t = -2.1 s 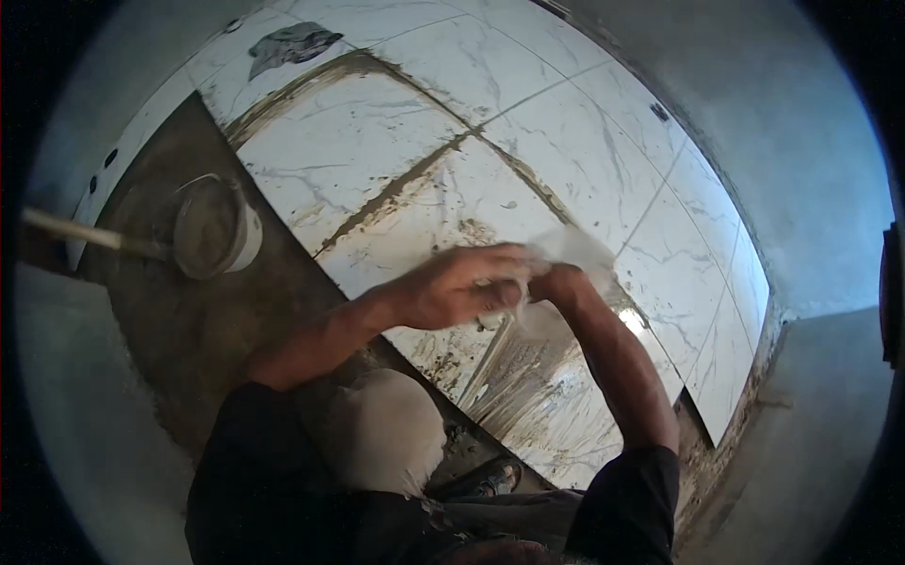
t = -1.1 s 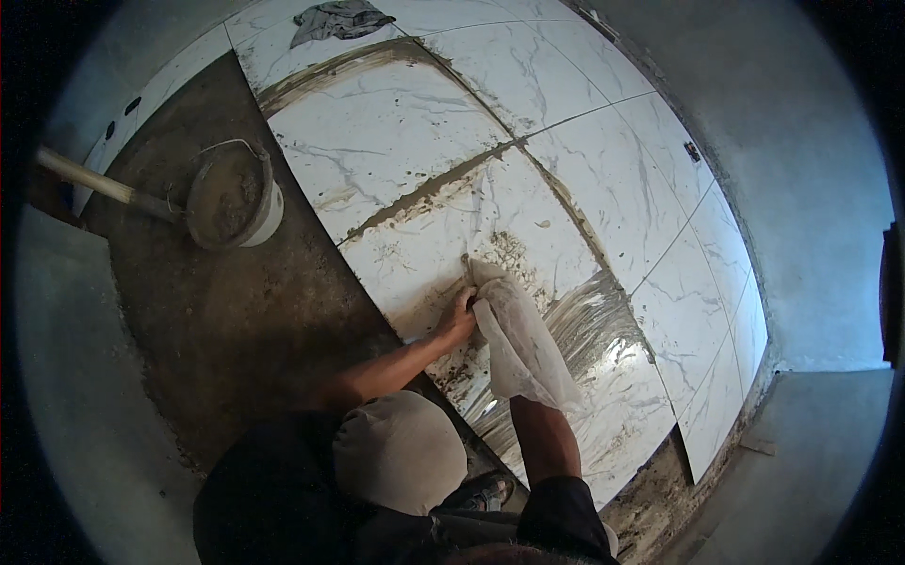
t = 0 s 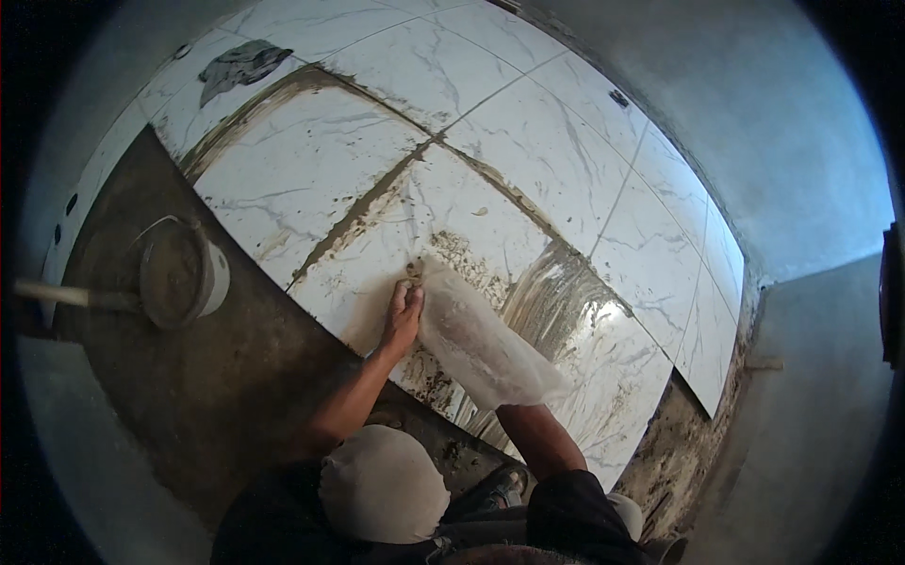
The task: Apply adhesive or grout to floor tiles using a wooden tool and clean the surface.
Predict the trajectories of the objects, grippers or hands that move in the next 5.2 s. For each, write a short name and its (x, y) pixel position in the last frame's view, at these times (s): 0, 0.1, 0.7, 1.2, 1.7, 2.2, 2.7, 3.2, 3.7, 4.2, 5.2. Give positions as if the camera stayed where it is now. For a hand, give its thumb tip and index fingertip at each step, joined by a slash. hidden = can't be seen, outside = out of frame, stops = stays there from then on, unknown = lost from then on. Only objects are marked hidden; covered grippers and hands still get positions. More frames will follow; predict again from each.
translucent plastic bag: (484, 336) (478, 342) (488, 341) (483, 341) (479, 346) (481, 347) (485, 355) (480, 351) (482, 347) (485, 348) (478, 362)
left hand: (421, 288)/(423, 277) (418, 285)/(421, 277) (427, 293)/(418, 286) (424, 282)/(422, 281) (421, 284)/(419, 282) (413, 296)/(414, 286) (418, 331)/(416, 308) (411, 314)/(406, 298) (412, 307)/(411, 293) (421, 326)/(412, 300) (363, 294)/(384, 298)
right hand: (443, 317)/(443, 303) (442, 315)/(441, 301) (438, 308)/(439, 294) (444, 298)/(445, 283) (450, 307)/(451, 292) (444, 305)/(446, 288) (445, 310)/(447, 291) (445, 315)/(447, 295) (443, 315)/(445, 295) (447, 314)/(448, 293) (409, 329)/(403, 305)

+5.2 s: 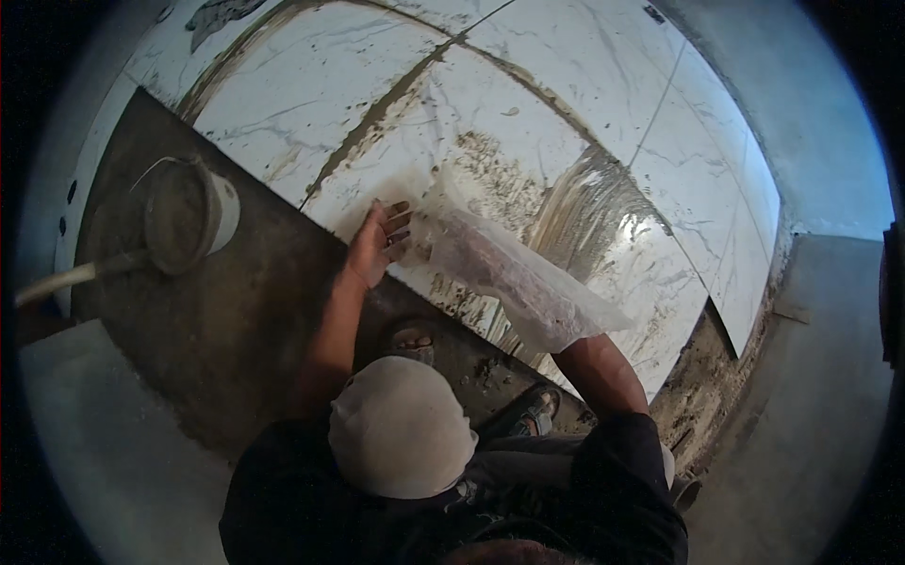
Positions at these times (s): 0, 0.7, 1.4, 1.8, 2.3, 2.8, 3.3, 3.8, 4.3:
translucent plastic bag: (512, 273) (462, 171) (480, 115) (525, 106) (565, 189) (616, 163) (618, 146) (663, 149) (661, 174)
left hand: (384, 203)/(408, 207) (365, 126)/(372, 122) (482, 35)/(466, 13) (559, 28)/(564, 10) (674, 153)/(697, 135) (641, 78)/(642, 53) (618, 56)/(639, 35) (538, 105)/(535, 87) (499, 229)/(508, 197)
right hand: (437, 238)/(429, 212) (548, 226)/(538, 200) (569, 225)/(558, 209) (601, 210)/(594, 194) (639, 168)/(640, 125) (699, 147)/(679, 139) (703, 148)/(683, 138) (731, 165)/(720, 156) (732, 187)/(720, 182)

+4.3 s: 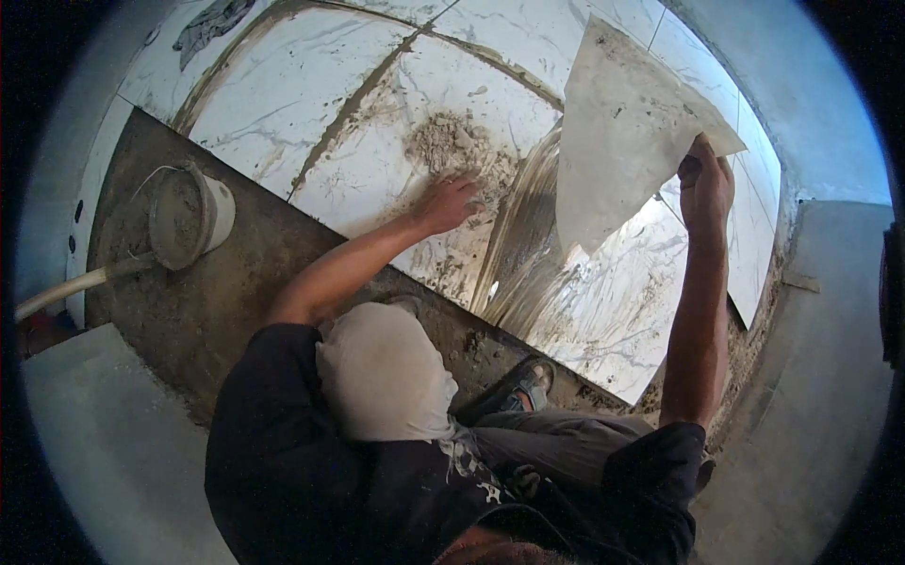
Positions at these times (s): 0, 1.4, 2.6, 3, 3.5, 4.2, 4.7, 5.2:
translucent plastic bag: (628, 130) (608, 150) (601, 152) (600, 156) (598, 155) (596, 156) (595, 156) (588, 157)
bunch of small metal nails: hidden hidden hidden (421, 124) (419, 146) (421, 140) (423, 135) hidden
left hand: (480, 205)/(487, 174) (459, 138)/(478, 129) (423, 120)/(424, 112) (430, 125)/(432, 123) (425, 131)/(436, 131) (434, 158)/(437, 157) (430, 134)/(436, 130) (442, 160)/(445, 148)
right hand: (704, 134)/(692, 132) (676, 149)/(666, 145) (670, 155)/(659, 149) (670, 158)/(659, 156) (664, 157)/(656, 155) (661, 162)/(652, 157) (658, 161)/(647, 160) (654, 162)/(645, 159)

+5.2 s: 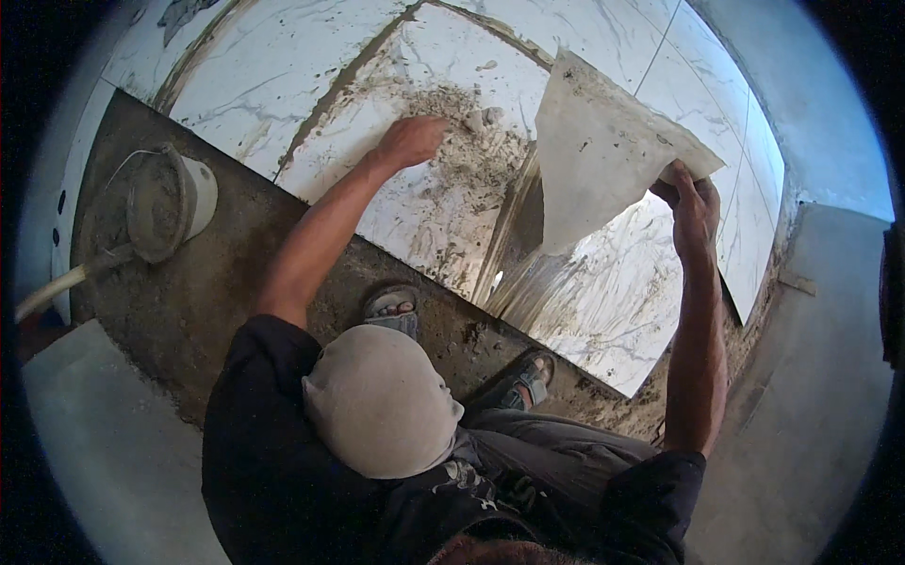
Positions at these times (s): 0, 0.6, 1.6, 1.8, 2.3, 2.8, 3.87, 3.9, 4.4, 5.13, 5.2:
translucent plastic bag: (609, 145) hidden (596, 147) (600, 149) (595, 138) (518, 94) (538, 95) stops
bunch of small metal nails: hidden hidden hidden hidden (425, 139) (361, 252) (374, 207) (377, 205) (391, 205) (378, 218) (376, 220)
left hand: (445, 136)/(448, 124) (422, 117)/(412, 104) (428, 132)/(424, 133) (432, 136)/(432, 137) (422, 145)/(412, 150) (367, 232)/(375, 237) (367, 197)/(374, 185) (368, 196)/(375, 184) (366, 181)/(388, 184) (358, 194)/(376, 199) (357, 196)/(375, 201)

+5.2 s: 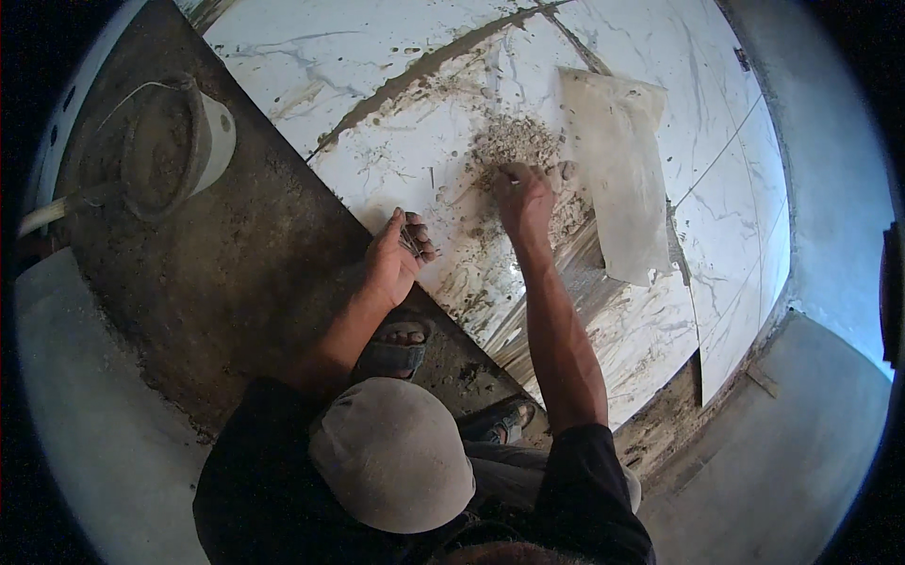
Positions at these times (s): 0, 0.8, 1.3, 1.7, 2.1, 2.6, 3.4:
left hand: (400, 206)/(417, 218) (399, 210)/(418, 220) (398, 204)/(423, 212) (373, 216)/(399, 220) (373, 208)/(401, 210) (384, 216)/(408, 221) (394, 204)/(418, 209)
right hand: (512, 170)/(519, 159) (523, 168)/(524, 154) (478, 192)/(482, 187) (435, 168)/(452, 171) (515, 172)/(520, 162) (515, 167)/(523, 161) (541, 175)/(570, 144)

